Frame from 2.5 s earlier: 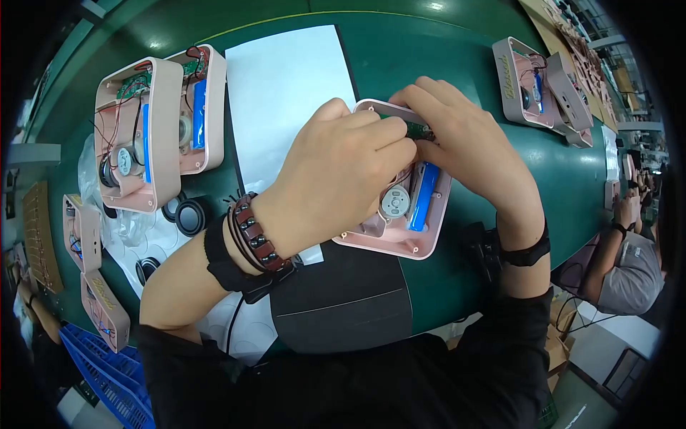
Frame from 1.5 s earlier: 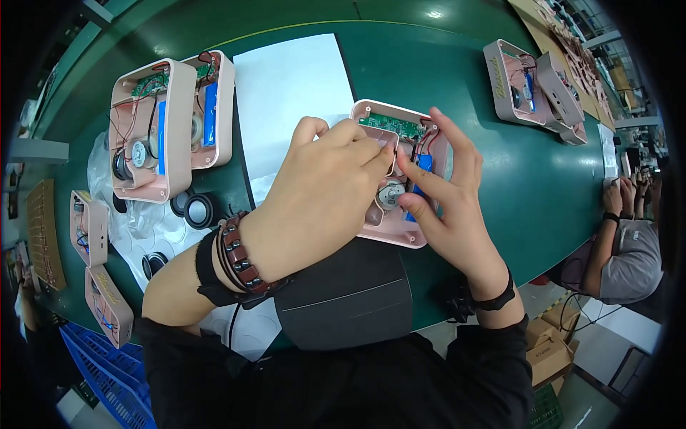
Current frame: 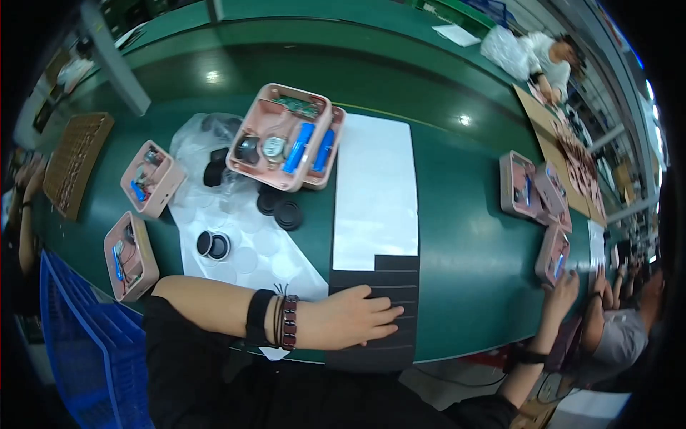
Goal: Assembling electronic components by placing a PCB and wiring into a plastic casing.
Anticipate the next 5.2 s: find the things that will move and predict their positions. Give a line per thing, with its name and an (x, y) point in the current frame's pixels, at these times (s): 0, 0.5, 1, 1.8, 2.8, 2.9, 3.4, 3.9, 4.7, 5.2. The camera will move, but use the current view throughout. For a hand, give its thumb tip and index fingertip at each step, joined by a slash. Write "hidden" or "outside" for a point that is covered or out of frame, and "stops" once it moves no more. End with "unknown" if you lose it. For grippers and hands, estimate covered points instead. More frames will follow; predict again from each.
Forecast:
pink casing with electronics: (553, 255) (561, 270) (561, 270) hidden hidden hidden hidden hidden hidden hidden
pink casing with electronics: (279, 136) (279, 133) (392, 148) (403, 186) (403, 186) (403, 186) (399, 194) stops
black foam tape strip: (396, 262) (396, 262) (396, 262) (384, 262) (469, 169) (457, 126) (422, 129) (415, 136) (409, 138) (405, 142)
left hand: (362, 341)/(394, 326) (367, 332)/(397, 320) (359, 341)/(393, 322) (355, 336)/(373, 324) (348, 341)/(372, 328) (364, 320)/(384, 303) (384, 183)/(386, 169) (397, 185)/(392, 175) (389, 177)/(390, 172) (392, 177)/(391, 174)
right hand: (552, 282)/(561, 269) (294, 200)/(286, 171) (400, 206)/(410, 199) (381, 265)/(382, 254) (450, 209)/(465, 185) (442, 187)/(456, 142) (415, 185)/(419, 136) (409, 188)/(416, 143) (408, 183)/(411, 147) (414, 182)/(409, 151)

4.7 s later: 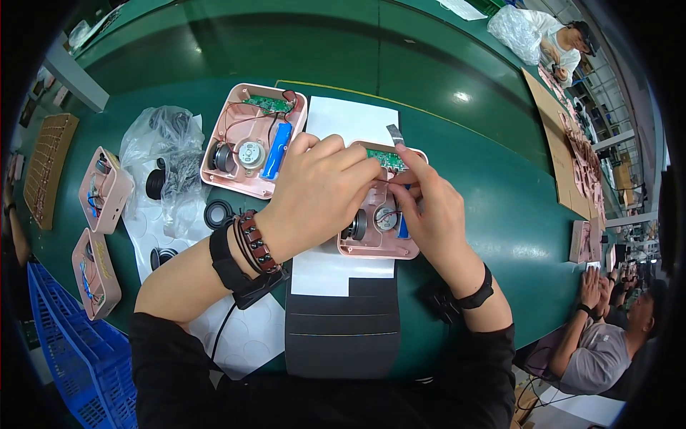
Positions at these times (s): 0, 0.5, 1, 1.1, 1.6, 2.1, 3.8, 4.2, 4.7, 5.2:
black foam tape strip: (394, 133) (389, 137) (392, 138) (393, 136) (397, 166) (399, 194) (388, 182) stops
left hand: (364, 182)/(366, 177) (369, 182)/(367, 179) (374, 187)/(371, 184) (376, 186)/(373, 183) (375, 183)/(373, 180) (382, 191)/(375, 190) (371, 184)/(368, 185) (370, 184)/(366, 184) (371, 184)/(371, 184) (379, 193)/(371, 191)
right hand: (390, 188)/(396, 146) (398, 186)/(393, 150) (402, 179)/(386, 147) (402, 179)/(387, 144) (396, 181)/(394, 150) (404, 185)/(402, 164) (391, 190)/(396, 185) (387, 197)/(391, 191) (389, 193)/(396, 186) (394, 188)/(400, 184)

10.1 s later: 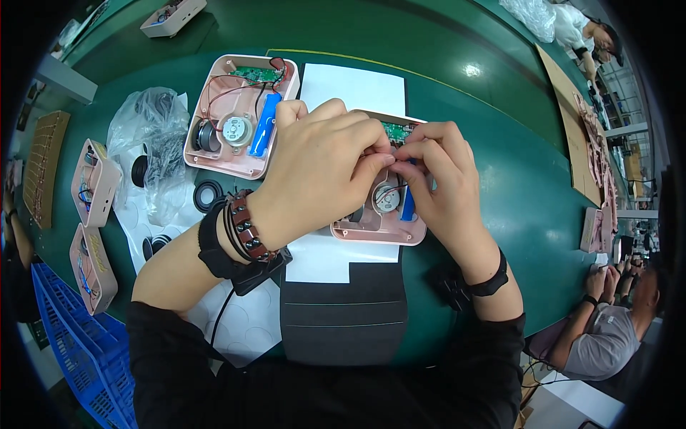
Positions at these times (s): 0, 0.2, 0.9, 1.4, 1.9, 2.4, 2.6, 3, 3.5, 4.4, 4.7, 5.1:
pink casing with electronics: (383, 178) (382, 179) (379, 173) (377, 169) (375, 178) (370, 202) (374, 203) (375, 203) (374, 201) (394, 186) (532, 192) (574, 200)
left hand: (379, 155)/(371, 157) (376, 156)/(372, 158) (373, 146)/(370, 147) (363, 135)/(367, 138) (365, 140)/(368, 143) (359, 176)/(358, 174) (359, 193)/(357, 176) (360, 235)/(368, 176) (361, 245)/(366, 180) (342, 330)/(379, 309) (350, 321)/(377, 301) (369, 309)/(378, 299)
right hand: (399, 164)/(401, 155) (402, 162)/(401, 157) (398, 152)/(399, 149) (400, 144)/(400, 143) (396, 154)/(396, 153) (396, 180)/(396, 179) (397, 189)/(399, 174) (383, 216)/(389, 175) (370, 230)/(382, 179) (429, 212)/(437, 188) (541, 211)/(552, 205) (411, 58)/(420, 33)

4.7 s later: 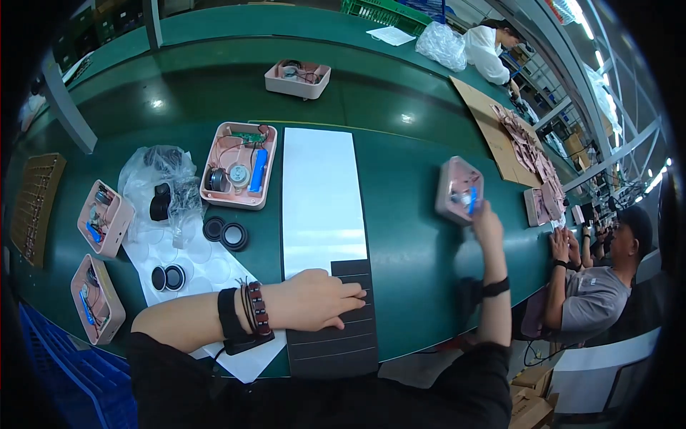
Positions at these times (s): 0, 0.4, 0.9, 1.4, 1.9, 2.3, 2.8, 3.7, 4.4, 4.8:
pink casing with electronics: (460, 191) (496, 181) stops
pink casing with electronics: (297, 78) (297, 78) (321, 91) (326, 182) (322, 191) (322, 191) (322, 191) (322, 191) (319, 212) (317, 212)
black foam tape strip: (349, 267) (349, 267) (349, 267) (349, 267) (338, 261) (336, 265) (333, 271) (350, 205) (317, 171) (342, 189)
left hand: (338, 324)/(355, 303) (350, 309)/(356, 301) (334, 330)/(358, 307) (337, 331)/(359, 297) (331, 348)/(345, 310) (322, 326)/(328, 303) (322, 326)/(328, 303) (324, 337)/(332, 311) (317, 225)/(315, 213) (309, 220)/(309, 214)
right hand: (474, 203)/(482, 196) (340, 117)/(344, 97) (324, 103)/(323, 92) (310, 205)/(313, 197) (336, 270)/(333, 256) (333, 269)/(331, 256) (336, 268)/(337, 259) (344, 244)/(340, 214) (330, 220)/(322, 175) (346, 195)/(339, 165)

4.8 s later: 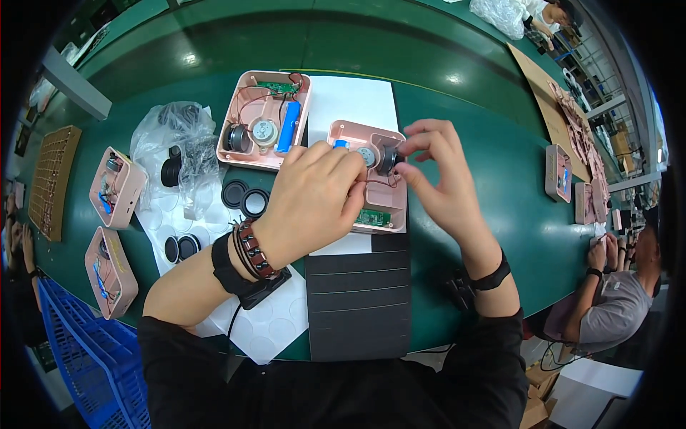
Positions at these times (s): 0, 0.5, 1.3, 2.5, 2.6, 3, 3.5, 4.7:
black foam tape strip: (399, 154) (386, 178) hidden (383, 189) (385, 189) (387, 190) (389, 194) (383, 192)
left hand: (356, 188)/(356, 181) (359, 185)/(361, 177) (360, 188)/(364, 177) (360, 193)/(370, 188) (365, 195)/(370, 189) (379, 199)/(370, 193) (379, 203)/(367, 197) (367, 204)/(363, 198)
right hand: (404, 163)/(399, 125) (392, 186)/(360, 123) (392, 187)/(381, 161) (390, 189)/(393, 183) (391, 188)/(394, 182) (387, 188)/(394, 182) (395, 192)/(395, 186) (380, 201)/(386, 179)

